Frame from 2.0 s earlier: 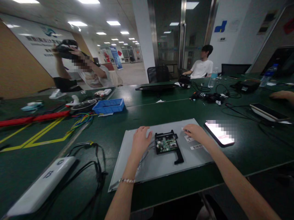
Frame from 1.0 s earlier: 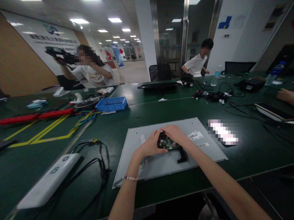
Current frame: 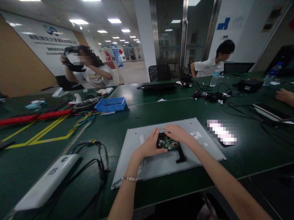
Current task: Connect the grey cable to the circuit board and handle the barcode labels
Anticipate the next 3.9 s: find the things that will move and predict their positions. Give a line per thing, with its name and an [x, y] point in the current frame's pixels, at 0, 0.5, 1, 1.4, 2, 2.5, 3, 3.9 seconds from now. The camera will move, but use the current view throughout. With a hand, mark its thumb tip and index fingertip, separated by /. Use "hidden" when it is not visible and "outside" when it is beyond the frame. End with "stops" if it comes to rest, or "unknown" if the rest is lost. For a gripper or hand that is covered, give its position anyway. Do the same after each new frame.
long white tape strip: [142, 139] [142, 139] [142, 139] [142, 139] [142, 139] [142, 139] [142, 143] [147, 147]
short white ribbon strip: hidden [193, 130] [184, 137] [182, 141] [181, 141] [181, 140] [182, 142] [182, 142]
left hand: [166, 151]/[160, 128] [178, 151]/[180, 136] [176, 150]/[179, 137] [176, 150]/[182, 141] [176, 150]/[181, 142] [176, 149]/[180, 137] [139, 138]/[137, 132] [142, 140]/[143, 140]
right hand: [165, 132]/[163, 131] [197, 133]/[193, 128] [187, 136]/[186, 136] [184, 140]/[181, 141] [183, 142]/[181, 142] [184, 139]/[182, 138] [185, 137]/[182, 138] [182, 140]/[179, 140]

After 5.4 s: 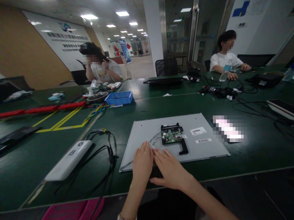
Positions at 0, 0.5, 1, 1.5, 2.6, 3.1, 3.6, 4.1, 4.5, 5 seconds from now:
long white tape strip: [152, 147] [154, 148] [154, 149] [149, 142] hidden [142, 136] [142, 136] [142, 136] [144, 138] [146, 141]
left hand: [150, 151]/[151, 143] [155, 152]/[150, 142] [156, 150]/[150, 144] [153, 154]/[157, 152] [164, 130]/[166, 127] [164, 123]/[165, 125] [171, 115]/[171, 118] [169, 118]/[169, 117] [153, 123]/[150, 120] [141, 132]/[141, 130]
right hand: [150, 183]/[150, 154] [166, 176]/[160, 159] [189, 142]/[185, 135] [189, 134]/[186, 133] [200, 129]/[195, 128] [199, 129]/[194, 128] [200, 129]/[195, 128] [199, 129]/[195, 129] [199, 129]/[196, 125] [196, 129]/[194, 127]

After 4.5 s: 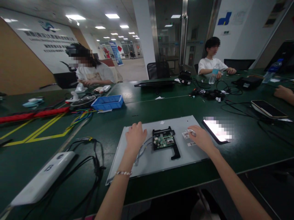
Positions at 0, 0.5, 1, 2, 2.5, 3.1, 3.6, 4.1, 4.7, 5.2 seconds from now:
long white tape strip: [134, 146] [137, 149] [134, 148] [130, 142] stops
small white tape square: [162, 122] [162, 122] [162, 122] [162, 122] [161, 122] [162, 122] [176, 125] [175, 125] [175, 125] [169, 125]
left hand: [145, 130]/[141, 126] [132, 139]/[132, 137] [133, 136]/[135, 134] [160, 134]/[158, 131] [160, 134]/[158, 131] [160, 134]/[157, 131] [161, 134]/[158, 131] [160, 144]/[155, 125] [157, 152]/[156, 127] [156, 153]/[155, 128]
right hand: [190, 133]/[188, 129] [188, 133]/[186, 131] [190, 133]/[187, 131] [180, 128]/[176, 126] [164, 123]/[164, 124] [165, 122]/[165, 124] [178, 126]/[177, 127] [177, 130]/[174, 124] [178, 127]/[175, 127] [170, 126]/[168, 125]

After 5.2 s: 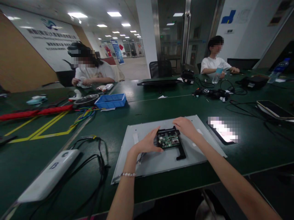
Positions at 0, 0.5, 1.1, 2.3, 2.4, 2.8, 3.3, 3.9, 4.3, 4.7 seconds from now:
small white tape square: [174, 123] [161, 127] [161, 127] hidden hidden hidden hidden hidden hidden hidden
short white ribbon strip: hidden hidden hidden [188, 131] [186, 133] [181, 138] stops
left hand: [162, 151]/[160, 126] [162, 152]/[160, 127] [162, 151]/[160, 127] [178, 144]/[181, 138] [178, 144]/[180, 137] [177, 143]/[180, 135] [177, 143]/[181, 141] [177, 144]/[181, 138] [177, 143]/[182, 137] [170, 134]/[172, 127]
right hand: [175, 124]/[173, 124] [165, 129]/[164, 131] [164, 130]/[162, 130] [191, 131]/[189, 130] [188, 133]/[187, 132] [183, 137]/[182, 137] [182, 139]/[180, 138] [184, 139]/[182, 140] [185, 136]/[183, 136] [186, 134]/[183, 134]

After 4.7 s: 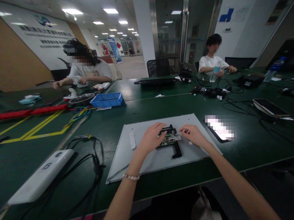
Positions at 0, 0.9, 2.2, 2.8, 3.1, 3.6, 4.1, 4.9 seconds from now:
long white tape strip: [132, 141] [134, 142] [144, 152] [144, 153] [140, 146] [137, 141] stops
left hand: [166, 133]/[167, 126] [132, 133]/[132, 133] [141, 154]/[141, 145] [145, 154]/[145, 147] [148, 158]/[147, 154] [138, 150]/[139, 150] [147, 138]/[148, 137] [158, 127]/[160, 129]
right hand: [182, 133]/[179, 133] [182, 133]/[179, 132] [145, 196]/[142, 172] [184, 140]/[178, 136] [181, 141]/[177, 140] [182, 142]/[177, 137] [187, 136]/[181, 135] [192, 134]/[186, 131]

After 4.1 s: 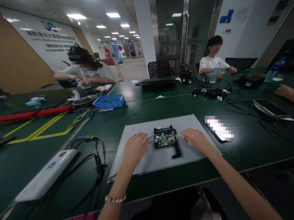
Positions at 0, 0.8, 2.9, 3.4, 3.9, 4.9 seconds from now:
left hand: [148, 138]/[148, 137] [158, 128]/[160, 129] unknown
right hand: [186, 136]/[181, 135] [191, 134]/[186, 132] [194, 131]/[189, 130] [193, 131]/[189, 130] [193, 130]/[189, 129] [160, 124]/[161, 124]

